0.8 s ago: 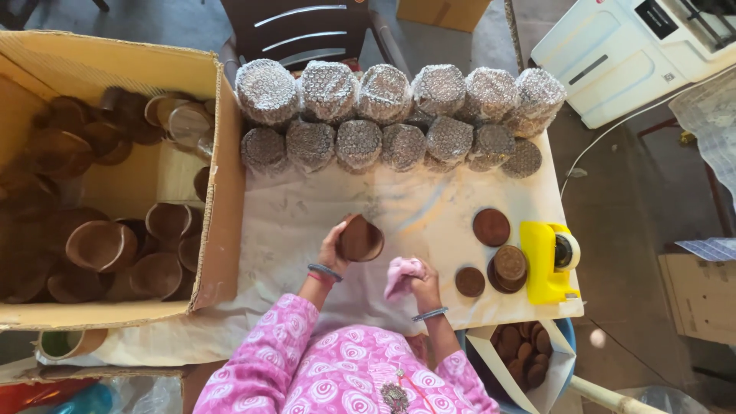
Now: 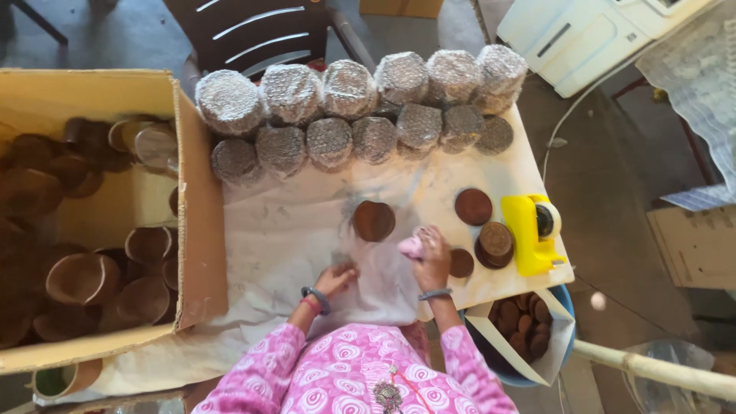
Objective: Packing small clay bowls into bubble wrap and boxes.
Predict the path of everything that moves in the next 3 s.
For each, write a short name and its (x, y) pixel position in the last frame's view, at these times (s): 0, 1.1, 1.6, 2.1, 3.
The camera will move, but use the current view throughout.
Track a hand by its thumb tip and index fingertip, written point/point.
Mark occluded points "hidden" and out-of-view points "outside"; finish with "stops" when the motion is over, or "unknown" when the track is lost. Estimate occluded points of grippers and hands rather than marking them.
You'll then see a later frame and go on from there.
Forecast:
white box of clay lids: (523, 329) (523, 329) (523, 329) (519, 337) (526, 376)
left hand: (352, 269)/(355, 263) (332, 270)/(336, 269) (331, 274)/(335, 273) (332, 272)/(336, 271) (339, 267)/(342, 267)
right hand: (409, 253)/(418, 230) (489, 322)/(490, 317) (484, 344)/(501, 329) (498, 363)/(500, 363) (495, 396)/(502, 398)

